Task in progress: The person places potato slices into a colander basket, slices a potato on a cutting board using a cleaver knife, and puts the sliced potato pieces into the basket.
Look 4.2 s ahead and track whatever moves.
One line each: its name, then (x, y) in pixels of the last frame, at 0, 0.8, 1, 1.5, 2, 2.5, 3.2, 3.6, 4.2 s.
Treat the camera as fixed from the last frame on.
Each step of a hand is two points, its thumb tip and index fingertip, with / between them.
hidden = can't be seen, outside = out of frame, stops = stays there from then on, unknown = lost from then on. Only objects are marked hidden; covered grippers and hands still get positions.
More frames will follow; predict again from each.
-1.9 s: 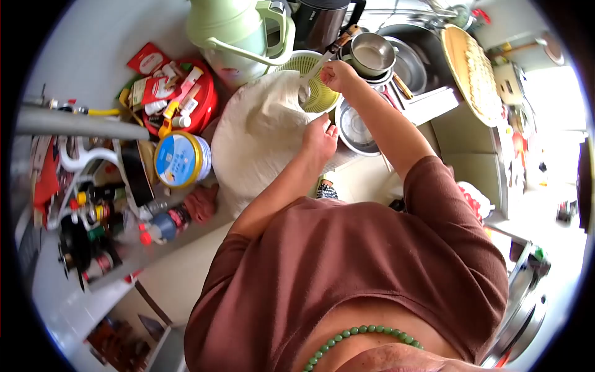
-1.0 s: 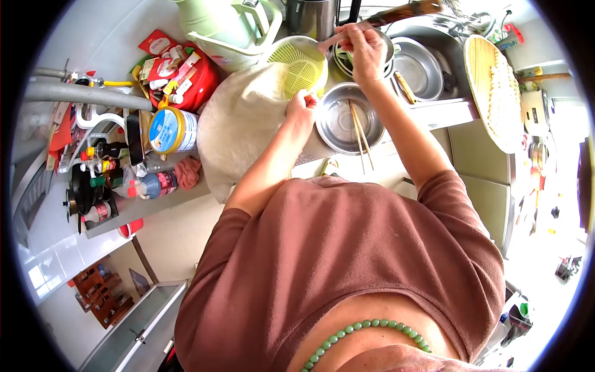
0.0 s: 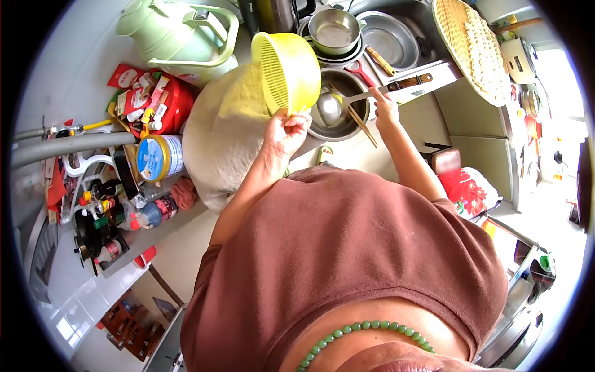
yellow and white colander basket: (286, 73) (305, 83) (298, 84) (326, 91) (418, 112) (465, 139) (506, 130) (520, 117) (522, 126)
metal ladle with wooden handle: (367, 95) hidden hidden hidden (333, 88) (333, 88) hidden hidden hidden
left hand: (290, 108)/(296, 104) (281, 120)/(282, 112) (276, 125)/(271, 109) (303, 135)/(290, 104) (402, 146)/(390, 106) (441, 149)/(438, 141) (488, 124)/(487, 126) (508, 109)/(506, 111) (518, 119)/(515, 120)
right hand: (372, 88)/(374, 93) (329, 81)/(329, 81) (331, 88)/(331, 86) (352, 100)/(355, 92) (420, 110)/(418, 110) (487, 159)/(489, 159) (518, 145)/(521, 144) (530, 138)/(529, 139) (534, 143)/(531, 142)

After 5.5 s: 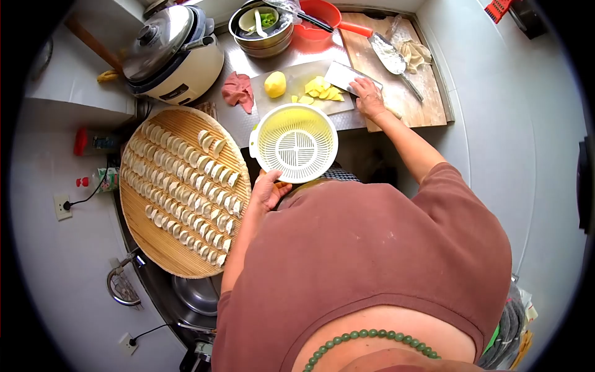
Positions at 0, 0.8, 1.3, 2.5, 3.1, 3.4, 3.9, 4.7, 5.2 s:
yellow and white colander basket: (296, 142) (302, 174) (317, 165) (308, 166) (299, 174) (298, 173) (270, 138) (234, 87) (233, 91)
cleaver knife: (351, 82) (368, 80) stops
white plastic cutting board: (302, 89) (301, 96) (299, 106) (296, 113) (301, 107) (304, 103) (309, 103) stops
pile of potato slices: (321, 90) (321, 90) (321, 90) (311, 175) (303, 181) (303, 179) (281, 143) (247, 89) (246, 89)
peeled potato: (275, 85) (275, 85) (275, 85) (275, 85) (275, 85) (275, 85) (275, 85) (299, 103) (303, 103)
left hand: (279, 170)/(280, 164) (293, 204)/(296, 198) (309, 188)/(310, 184) (304, 185)/(305, 179) (291, 202)/(291, 195) (291, 205)/(292, 196) (267, 176)/(269, 164) (248, 107)/(247, 108) (302, 102)/(295, 93)
right hand: (358, 98)/(350, 83) (302, 79)/(304, 63) (309, 88)/(310, 73) (304, 158)/(297, 151) (323, 141)/(306, 128) (325, 136)/(311, 121) (295, 93)/(297, 82) (302, 115)/(295, 91) (372, 104)/(371, 93)

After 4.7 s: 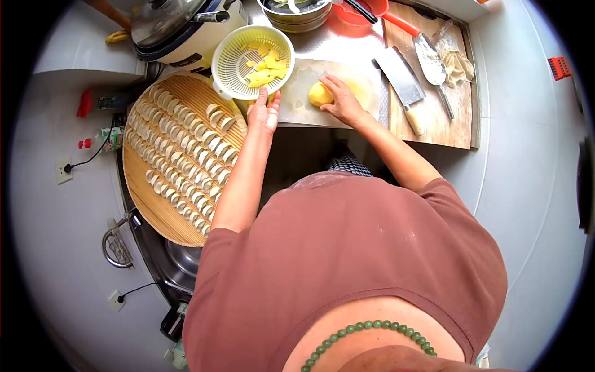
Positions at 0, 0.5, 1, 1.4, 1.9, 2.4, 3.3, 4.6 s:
cleaver knife: (402, 84) (403, 80) (401, 79) (354, 93) (349, 93) (340, 90) (353, 87) (340, 92)
peeled potato: (322, 94) (328, 92) (337, 86) (335, 87) (335, 87) (334, 86) (335, 94) (329, 94)
left hand: (265, 88)/(263, 87) (325, 91)/(319, 79) (336, 84)/(324, 83) (332, 86)/(324, 84) (335, 85)/(325, 84) (334, 87)/(322, 83) (336, 103)/(333, 89) (328, 98)/(336, 92)
right hand: (322, 106)/(320, 79) (400, 111)/(402, 100) (408, 116)/(410, 95) (377, 124)/(372, 110) (369, 125)/(369, 115) (358, 115)/(361, 114) (367, 112)/(366, 101) (363, 111)/(360, 111)

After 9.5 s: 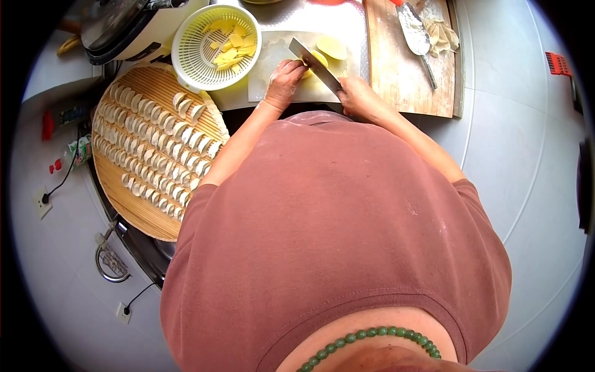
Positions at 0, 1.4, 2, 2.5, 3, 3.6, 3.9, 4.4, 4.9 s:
cleaver knife: (317, 67) (274, 54) (237, 59) (303, 45) (325, 74) (323, 76) (317, 74) stops
peeled potato: (307, 72) (293, 74) (293, 74) (293, 74) (303, 69) stops
left hand: (302, 74)/(307, 67) (264, 72)/(271, 48) (225, 48)/(235, 33) (257, 52)/(259, 48) (303, 71)/(304, 68) stops
right hand: (342, 92)/(340, 96) (291, 60)/(287, 55) (263, 55)/(265, 51) (338, 72)/(328, 60) (349, 100)/(337, 86) (346, 102)/(337, 94) (339, 97)/(336, 96) (345, 104)/(342, 103) (343, 99)/(340, 99)

